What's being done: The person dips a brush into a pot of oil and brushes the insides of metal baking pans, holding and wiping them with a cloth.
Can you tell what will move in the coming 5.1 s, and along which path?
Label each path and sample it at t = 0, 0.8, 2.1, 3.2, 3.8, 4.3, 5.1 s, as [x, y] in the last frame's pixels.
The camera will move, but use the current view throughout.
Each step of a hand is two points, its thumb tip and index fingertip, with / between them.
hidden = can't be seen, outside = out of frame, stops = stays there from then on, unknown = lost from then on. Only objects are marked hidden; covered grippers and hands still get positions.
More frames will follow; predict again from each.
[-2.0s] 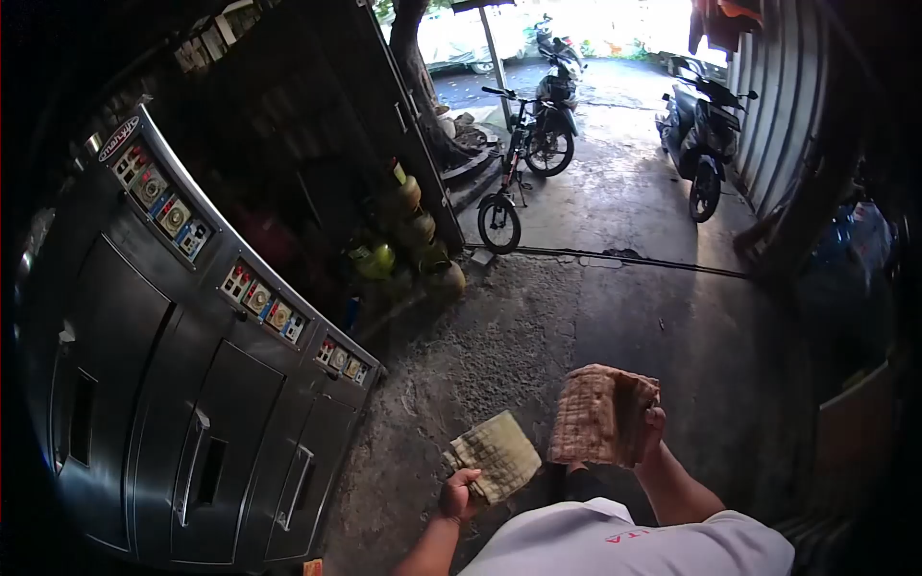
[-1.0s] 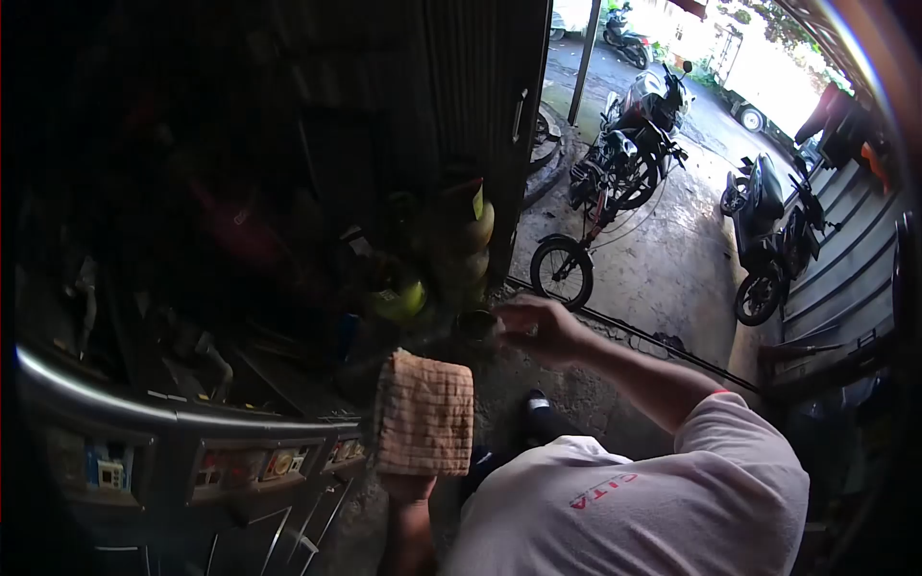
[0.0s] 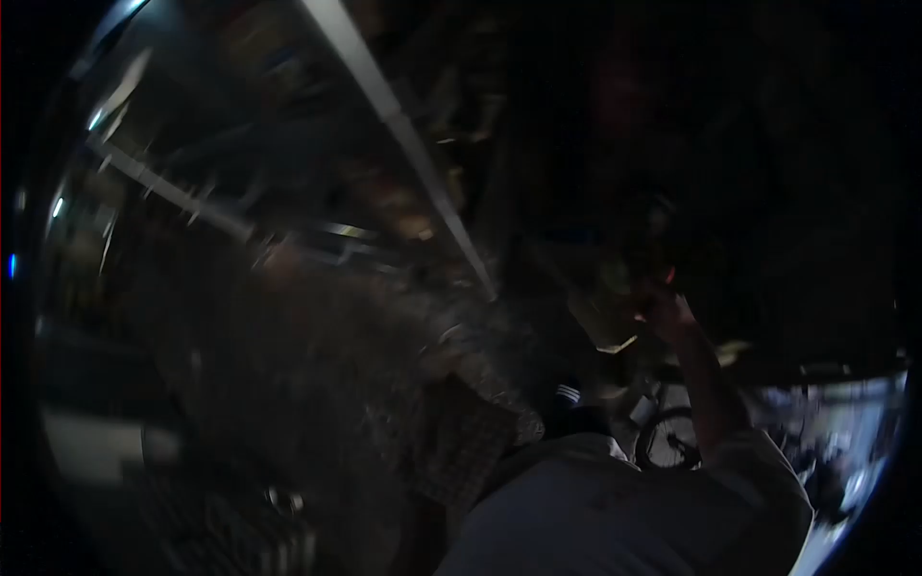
brown checked cloth: hidden [314, 575] [223, 538] [209, 527] [210, 522] [239, 523] [248, 506]
pale green checked cloth: hidden hidden [232, 554] hidden [222, 540] [252, 530] [261, 508]
wooden brush with red tip: [648, 292] [352, 420] [213, 502] [236, 535] [225, 518] [256, 513] [279, 504]
right hand: [655, 283]/[640, 292] [338, 417]/[337, 411] [219, 516]/[220, 513] [236, 546]/[238, 544] [225, 530]/[227, 526] [254, 509]/[255, 514] [278, 501]/[281, 507]

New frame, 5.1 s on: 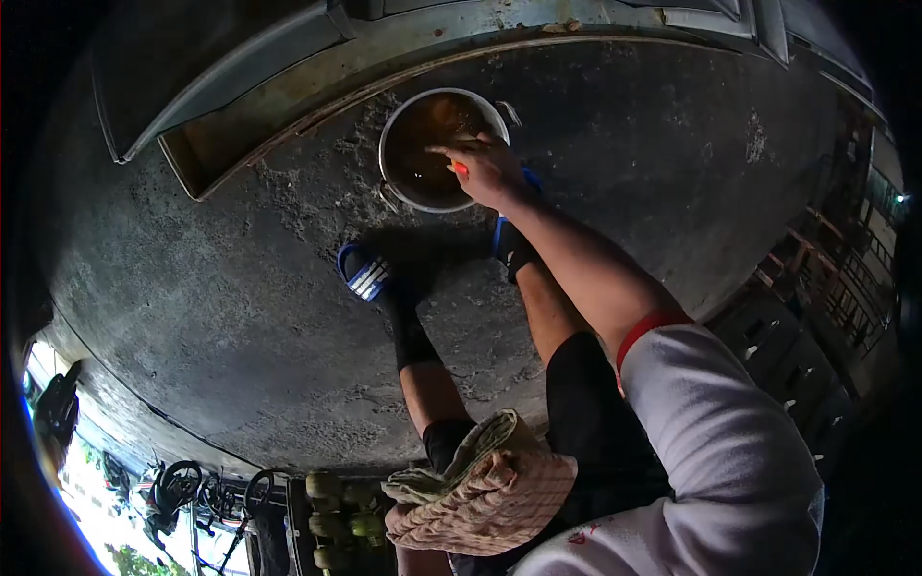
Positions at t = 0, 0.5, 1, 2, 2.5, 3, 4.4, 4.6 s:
brown checked cloth: [490, 504] [507, 496] [520, 491] [521, 489] [523, 504] outside [720, 549] [739, 505]
pale green checked cloth: [454, 464] [484, 456] [501, 454] [500, 457] [506, 468] [471, 561] [666, 552] [697, 494]
wooden brush with red tip: [449, 156] [460, 152] [464, 155] [453, 144] [469, 140] [657, 243] hidden hidden
left hand: [412, 498]/[442, 472] [425, 496]/[455, 470] [444, 493]/[472, 467] [447, 497]/[472, 471] [445, 510]/[473, 485] outside outside/[642, 560] outside/[672, 513]
right hand: [459, 166]/[438, 149] [474, 160]/[450, 147] [476, 166]/[457, 150] [460, 151]/[446, 137] [489, 134]/[491, 133] [810, 248]/[783, 218] unknown

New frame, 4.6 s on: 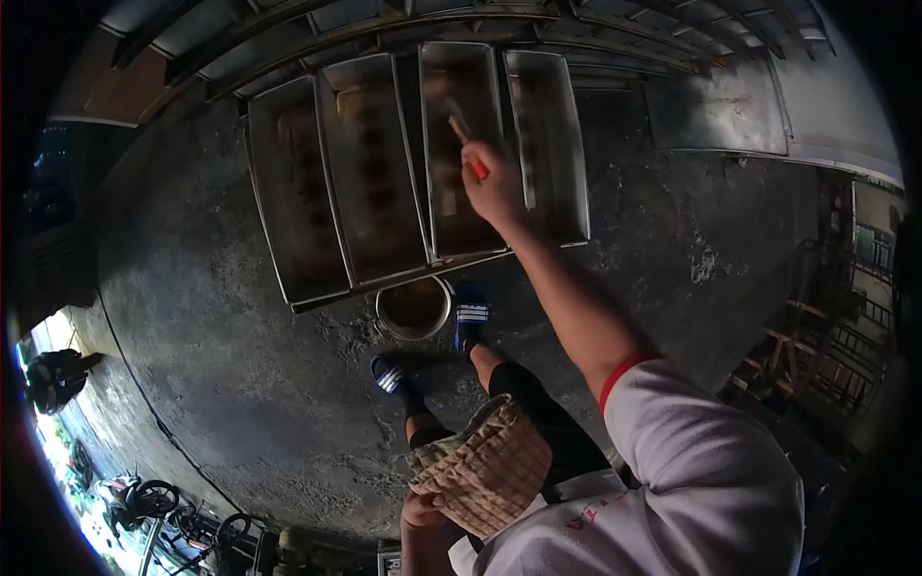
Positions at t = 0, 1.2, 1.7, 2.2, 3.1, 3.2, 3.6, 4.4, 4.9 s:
brown checked cloth: [490, 469] [429, 474] [452, 471] [506, 436] [528, 320] [537, 293] [553, 276] [550, 300] [548, 266]
pale green checked cloth: [449, 442] [407, 461] [431, 447] [474, 412] [488, 312] [496, 289] [508, 274] [503, 263] [505, 262]
wooden brush with red tip: [464, 137] [415, 302] [449, 326] [538, 180] [518, 105] [528, 186] [554, 228] [517, 159] [495, 122]
rectangular metal loaf pan: [546, 147] [546, 147] [546, 147] [546, 147] [546, 147] [546, 147] [531, 137] [523, 129] [518, 124]
left hand: [431, 504]/[447, 456] [402, 492]/[410, 470] [419, 494]/[431, 460] [470, 465]/[475, 421] [504, 323]/[501, 315] [516, 293]/[512, 286] [526, 263]/[526, 259] [522, 250]/[524, 249] [523, 254]/[526, 257]
right hand: [465, 166]/[463, 156] [419, 307]/[419, 297] [500, 314]/[492, 314] [545, 194]/[547, 182] [520, 120]/[513, 113] [530, 182]/[523, 178] [554, 229]/[545, 225] [528, 144]/[531, 140] [491, 129]/[491, 122]

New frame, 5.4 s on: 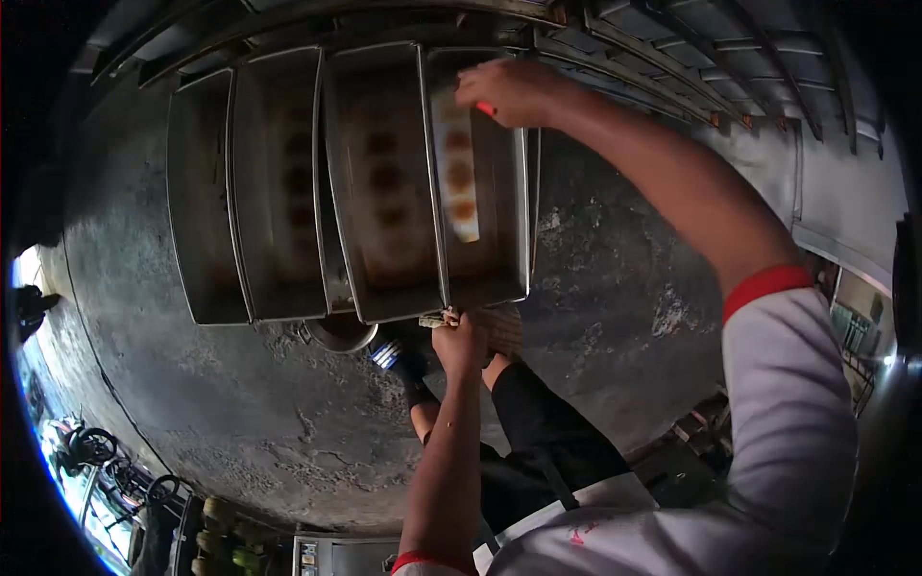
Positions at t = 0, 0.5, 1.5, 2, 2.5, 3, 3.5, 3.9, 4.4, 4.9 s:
brown checked cloth: [493, 328] [499, 326] [496, 327] [472, 362] [400, 346] [407, 337] [391, 348] [400, 335] [406, 335] [413, 326]
pale green checked cloth: [438, 318] [441, 316] [443, 315] [430, 352] [350, 339] [346, 325] [338, 321] [343, 323] [347, 318] [351, 308]
wooden brush with red tip: [477, 101] [502, 108] [490, 246] [394, 264] [384, 220] [386, 265] [352, 204] [352, 94] [376, 89] [435, 97]
rectangular metal loaf pan: [481, 180] [492, 186] [503, 185] [502, 193] stops
rectangular metal loaf pan: [383, 181] [383, 181] [383, 181] [383, 181] [385, 174] [391, 175] [380, 158] [372, 179] [382, 185] [399, 195]
left hand: [462, 311]/[465, 323] [466, 312]/[465, 316] [468, 313]/[468, 314] [454, 372]/[449, 359] [381, 348]/[375, 339] [371, 315]/[378, 319] [368, 314]/[378, 318] [371, 317]/[374, 316] [374, 315]/[368, 316] [375, 303]/[374, 305]
right hand: [486, 102]/[475, 100] [486, 97]/[494, 82] [492, 257]/[500, 244] [413, 274]/[406, 263] [387, 217]/[377, 207] [381, 285]/[387, 273] [354, 217]/[369, 210] [344, 120]/[348, 113] [394, 87]/[384, 90] [421, 87]/[429, 70]

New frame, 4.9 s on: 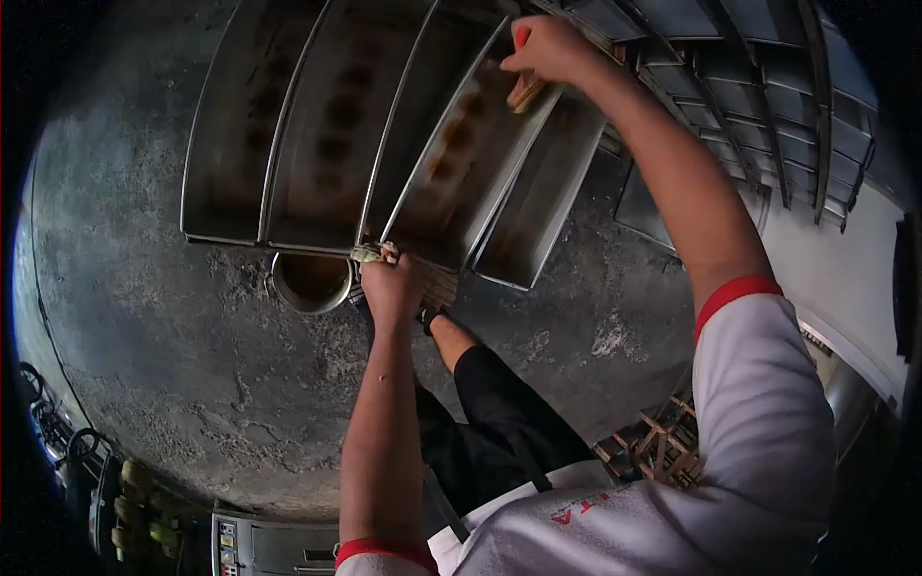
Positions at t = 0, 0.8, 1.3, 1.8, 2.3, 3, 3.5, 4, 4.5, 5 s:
brown checked cloth: [434, 284] [433, 283] [430, 282] [338, 361] [297, 301] [302, 310] [299, 304] [311, 302] [315, 297] [319, 292]
pale green checked cloth: [370, 253] [371, 255] [371, 254] [293, 346] [250, 273] [251, 265] [250, 269] [260, 268] [262, 264] [263, 259]
wooden brush with red tip: [524, 81] [486, 185] [536, 185] [325, 150] [320, 235] [305, 184] [349, 106] [328, 138] [368, 25] [374, 52]
rectangular metal loaf pan: [343, 118] [343, 118] [343, 118] [343, 118] [343, 122] [347, 108] [338, 102] [335, 121] [344, 132] [352, 143]
left hand: [400, 252]/[395, 256] [402, 251]/[398, 254] [404, 252]/[398, 255] [308, 368]/[303, 354] [274, 288]/[277, 282] [279, 272]/[285, 278] [276, 273]/[277, 274] [280, 263]/[280, 267] unknown
right hand: [516, 68]/[530, 57] [470, 169]/[485, 157] [522, 176]/[534, 170] [329, 158]/[321, 153] [317, 233]/[313, 218] [311, 199]/[323, 195] [328, 91]/[336, 88] [343, 142]/[329, 135] [374, 11]/outside [377, 89]/[393, 73]

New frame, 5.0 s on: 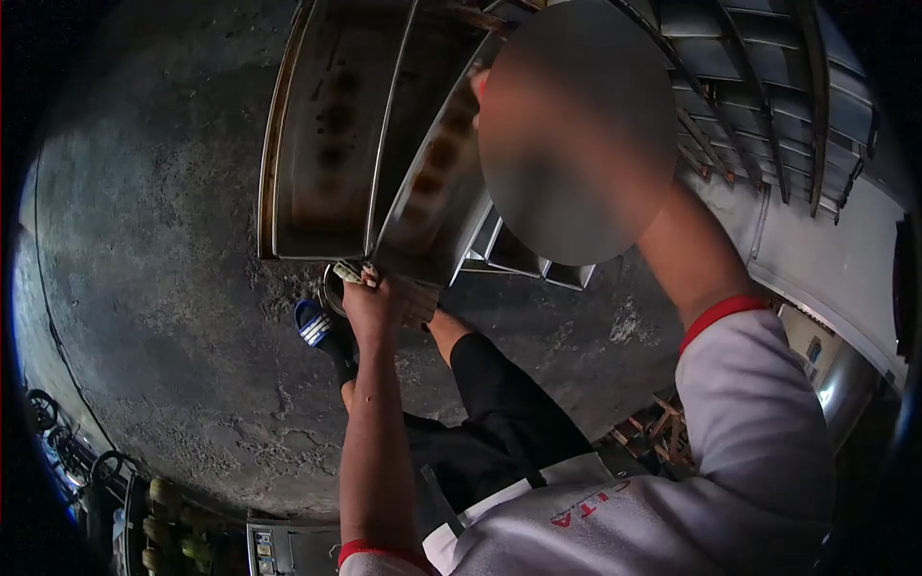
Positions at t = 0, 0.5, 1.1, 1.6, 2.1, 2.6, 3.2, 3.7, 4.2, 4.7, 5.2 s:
brown checked cloth: [412, 301] [410, 301] [329, 336] [309, 291] [311, 300] [304, 303] [308, 294] [309, 295] [311, 291] stops
pale green checked cloth: [351, 272] [352, 272] [273, 331] [269, 250] [273, 246] [275, 238] [276, 236] [274, 236] [270, 233] [273, 231] [278, 232]
wooden brush with red tip: [478, 86] [425, 217] [331, 196] [326, 193] [320, 190] [323, 102] [300, 208] outside [388, 42] [397, 118] [367, 207]
rectangular metal loaf pan: [334, 127] [334, 127] [334, 127] [337, 112] [340, 99] [346, 96] [341, 99] [344, 119] [362, 131] [378, 143] [390, 143]
left hand: [379, 274]/[374, 277] [376, 273]/[374, 274] [304, 332]/[300, 320] [289, 263]/[280, 249] [298, 262]/[282, 250] [298, 259]/[287, 239] [299, 265]/[283, 243] [305, 264]/[285, 245] [308, 259]/[285, 240] [310, 255]/[286, 238] [315, 257]/[290, 234]
right hand: [481, 121]/[497, 109] [429, 229]/[440, 217] [343, 202]/[331, 190] [328, 192]/[323, 182] [325, 195]/[337, 192] [316, 118]/[323, 118] [306, 196]/[296, 177] [357, 7]/outside [371, 35]/[381, 20] [385, 109]/[395, 93] [351, 195]/[358, 181]

